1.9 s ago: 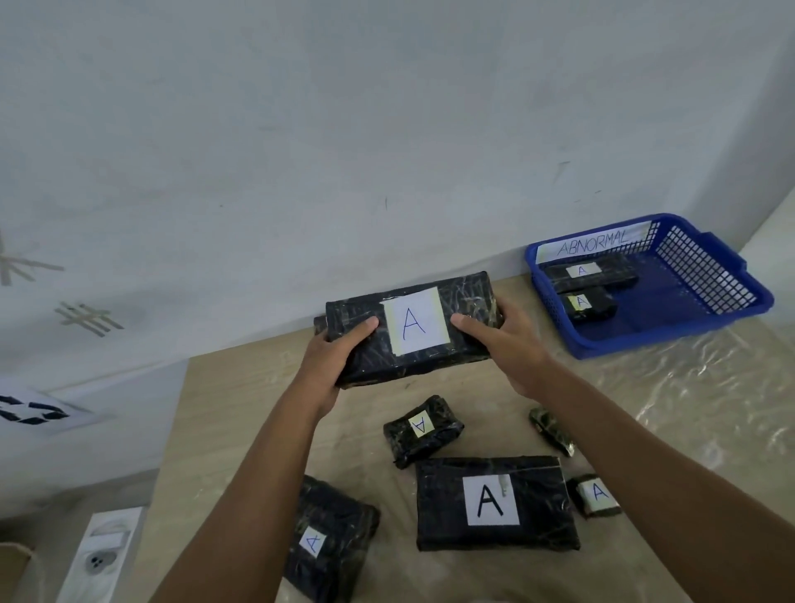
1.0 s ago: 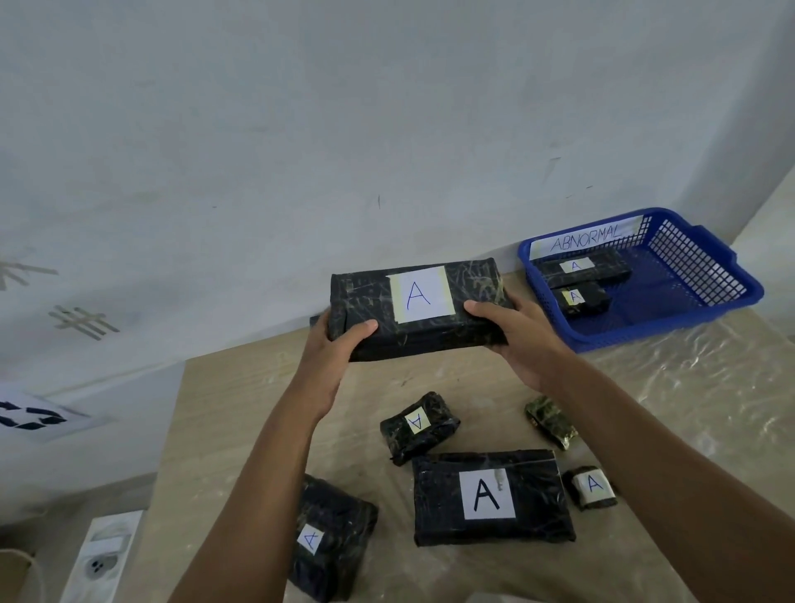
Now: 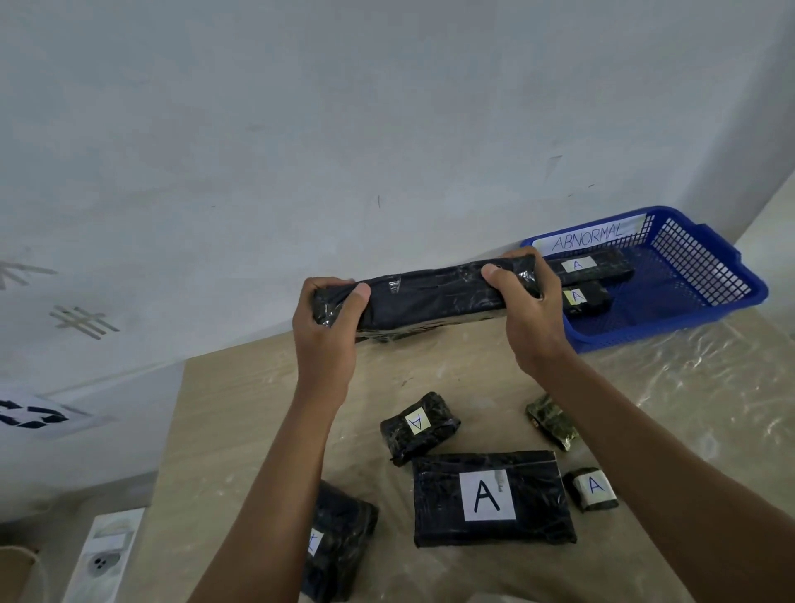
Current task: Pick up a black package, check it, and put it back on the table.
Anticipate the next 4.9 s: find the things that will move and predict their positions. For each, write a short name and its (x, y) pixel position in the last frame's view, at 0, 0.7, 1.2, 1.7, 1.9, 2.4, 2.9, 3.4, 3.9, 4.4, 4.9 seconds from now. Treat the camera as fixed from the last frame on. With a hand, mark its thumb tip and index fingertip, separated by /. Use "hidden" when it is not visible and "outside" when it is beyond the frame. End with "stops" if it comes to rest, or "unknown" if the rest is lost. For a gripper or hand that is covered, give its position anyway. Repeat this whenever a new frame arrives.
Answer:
long black package with blue A label: (425, 296) (416, 299) (421, 313) (418, 305) (410, 302) (411, 289) (418, 309) (423, 295) (414, 296) (417, 295) (429, 304)
left hand: (364, 288)/(354, 290) (374, 294)/(347, 293) (371, 292)/(352, 288) (378, 301)/(355, 288) (365, 300)/(350, 296) (373, 306)/(355, 294) (370, 313)/(371, 314) (382, 298)/(353, 259) (368, 286)/(347, 287) (379, 310)/(341, 287) (399, 303)/(358, 285)
right hand: (484, 266)/(501, 272) (459, 296)/(484, 277) (473, 270)/(480, 276) (463, 276)/(479, 271) (457, 289)/(468, 268) (459, 294)/(468, 270) (457, 311)/(474, 251) (488, 269)/(477, 273) (472, 270)/(486, 261) (464, 281)/(479, 260) (509, 266)/(495, 273)

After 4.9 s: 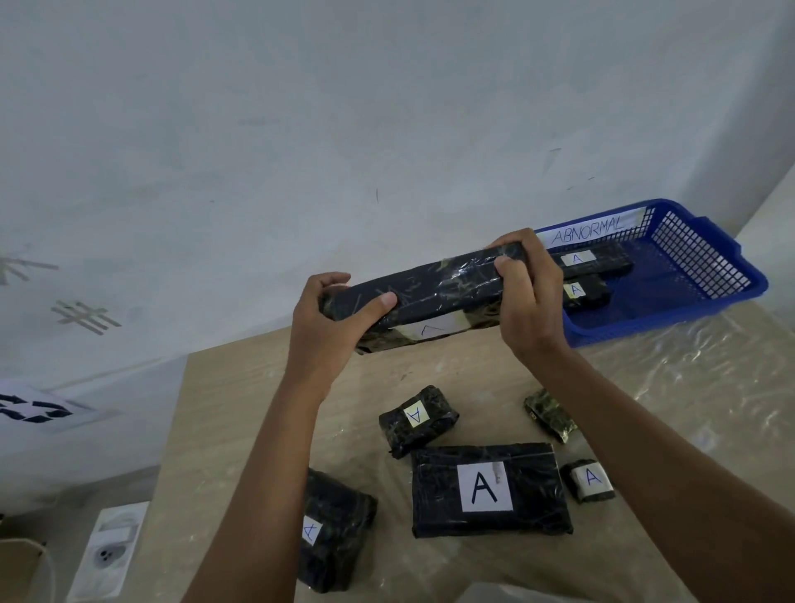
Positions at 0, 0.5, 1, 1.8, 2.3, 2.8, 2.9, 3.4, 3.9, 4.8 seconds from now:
long black package with blue A label: (425, 296) (447, 280) (449, 283) (442, 287) (444, 298) (441, 300) (445, 285) (440, 305) (460, 291) (441, 284)
left hand: (394, 295)/(354, 278) (431, 257)/(421, 278) (390, 249)/(437, 265) (409, 258)/(413, 275) (431, 271)/(422, 278) (420, 243)/(415, 246) (441, 283)/(422, 261) (425, 288)/(434, 306) (417, 257)/(447, 289) (423, 280)/(418, 286)
right hand: (504, 258)/(491, 265) (492, 228)/(460, 254) (486, 234)/(479, 251) (461, 252)/(452, 261) (473, 258)/(451, 268) (459, 268)/(478, 229) (463, 251)/(475, 220) (475, 296)/(458, 258) (492, 265)/(481, 276) (475, 263)/(460, 266)

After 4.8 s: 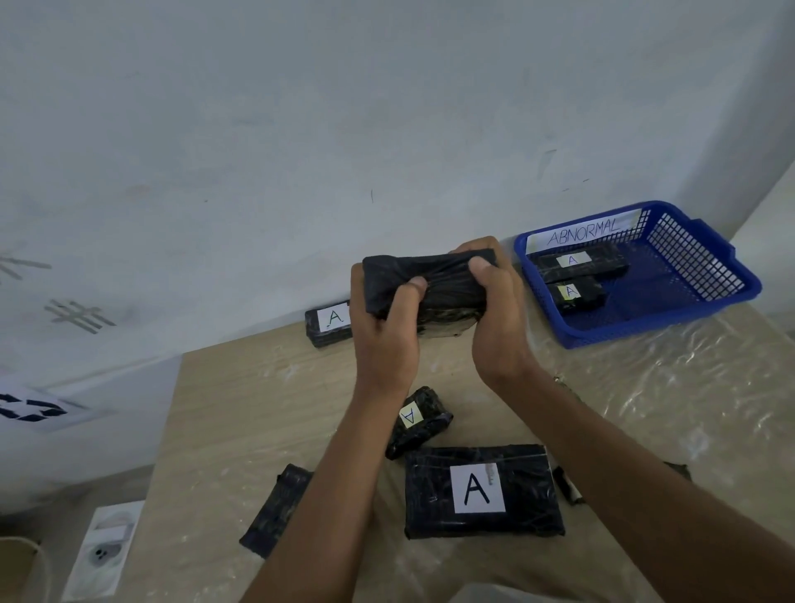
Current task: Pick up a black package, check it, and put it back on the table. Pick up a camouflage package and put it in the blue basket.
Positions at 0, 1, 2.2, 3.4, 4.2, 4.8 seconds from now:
long black package with blue A label: (430, 288) (367, 331) (308, 372) (310, 362) stops
green camouflage package: hidden hidden hidden hidden (551, 415) (542, 387)
left hand: (414, 283)/(409, 289) (304, 292)/(337, 291) (261, 364)/(265, 372) (419, 358)/(406, 335) (553, 414)/(527, 394) (537, 378)/(530, 356)
right hand: (465, 266)/(451, 270) (425, 326)/(427, 330) (371, 322)/(377, 304) (466, 362)/(471, 334) (570, 408)/(552, 372) (567, 387)/(566, 355)

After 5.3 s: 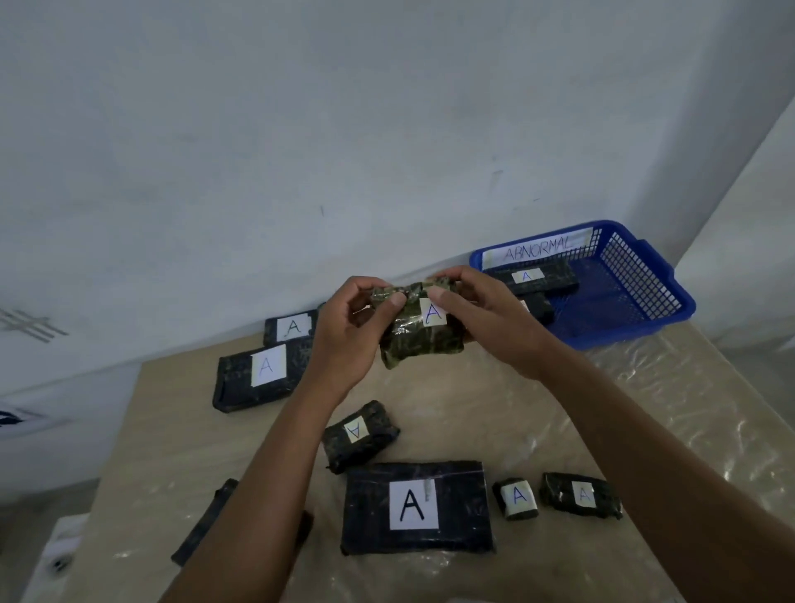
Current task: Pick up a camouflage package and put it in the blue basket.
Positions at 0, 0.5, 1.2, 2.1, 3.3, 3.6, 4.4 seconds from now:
green camouflage package: (419, 323) (387, 315) (390, 296) (375, 271) (374, 272) (373, 278) (378, 266)
left hand: (399, 297)/(394, 292) (375, 314)/(364, 284) (378, 324)/(362, 259) (347, 262)/(352, 267) (343, 243)/(369, 264) (350, 258)/(362, 269) (360, 268)/(367, 258)
right hand: (433, 292)/(427, 288) (400, 302)/(401, 277) (404, 315)/(411, 256) (388, 280)/(388, 262) (407, 265)/(397, 263) (394, 262)/(393, 247) (396, 271)/(404, 232)

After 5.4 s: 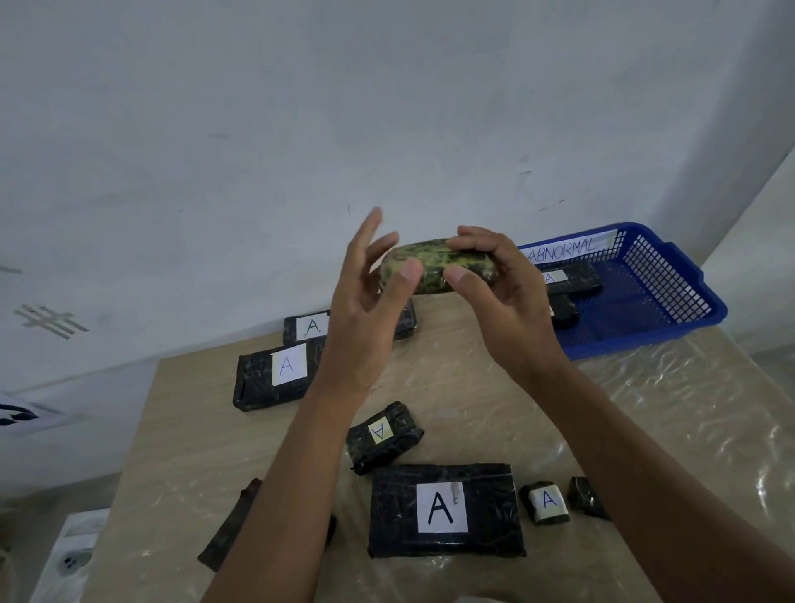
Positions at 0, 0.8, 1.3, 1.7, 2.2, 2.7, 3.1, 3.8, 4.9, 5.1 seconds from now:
green camouflage package: (437, 266) (435, 278) (429, 288) (426, 271) (459, 273) (426, 286) (433, 297) (448, 306) (487, 303) (520, 299)
left hand: (412, 260)/(389, 219) (413, 269)/(416, 284) (411, 251)/(412, 270) (394, 267)/(383, 240) (441, 275)/(425, 238) (398, 279)/(418, 275) (416, 288)/(420, 272) (454, 341)/(412, 260) (460, 275)/(468, 282) (481, 274)/(489, 277)
right hand: (451, 267)/(449, 247) (441, 272)/(443, 288) (449, 265)/(438, 287) (460, 252)/(450, 229) (472, 271)/(459, 250) (442, 294)/(435, 267) (452, 303)/(441, 265) (462, 246)/(441, 269) (490, 268)/(477, 294) (516, 268)/(506, 288)

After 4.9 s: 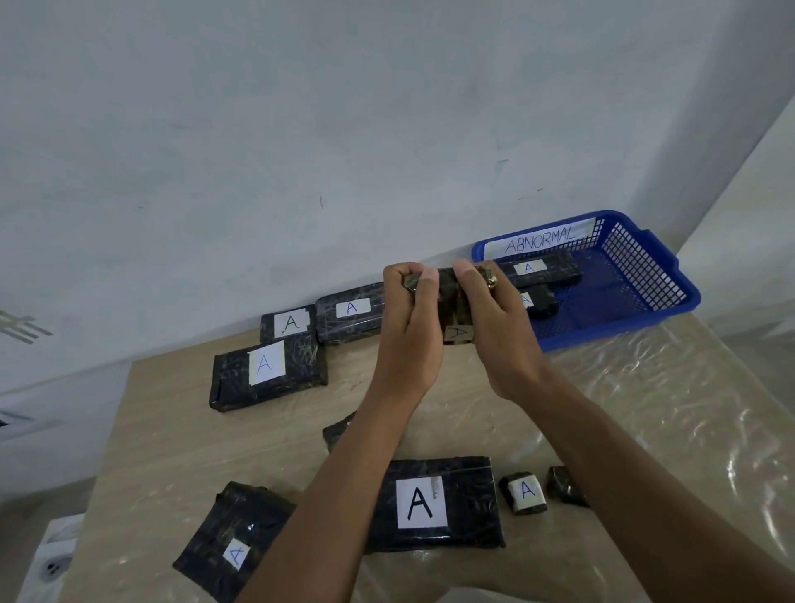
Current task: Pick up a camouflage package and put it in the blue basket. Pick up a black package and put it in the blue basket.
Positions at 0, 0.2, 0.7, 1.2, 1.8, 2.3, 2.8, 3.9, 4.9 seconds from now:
green camouflage package: (451, 301) (483, 296) (568, 276) (562, 299) (542, 321) (545, 324) (539, 328) stops
small black package with yellowish A label: (344, 434) (344, 434) (344, 434) (344, 434) (344, 434) (344, 434) (344, 434) (344, 434) (368, 424)
left hand: (428, 271)/(436, 278) (450, 269)/(459, 272) (517, 263)/(538, 268) (503, 293)/(505, 305) (497, 300)/(505, 313) (497, 299)/(506, 313) (497, 300)/(506, 311) (380, 367)/(361, 354) (359, 429)/(352, 413)
right hand: (459, 262)/(447, 290) (485, 262)/(477, 283) (589, 281)/(598, 263) (567, 285)/(568, 287) (542, 308)/(546, 315) (549, 311)/(555, 320) (539, 321)/(556, 314) (419, 355)/(419, 319) (389, 430)/(382, 396)

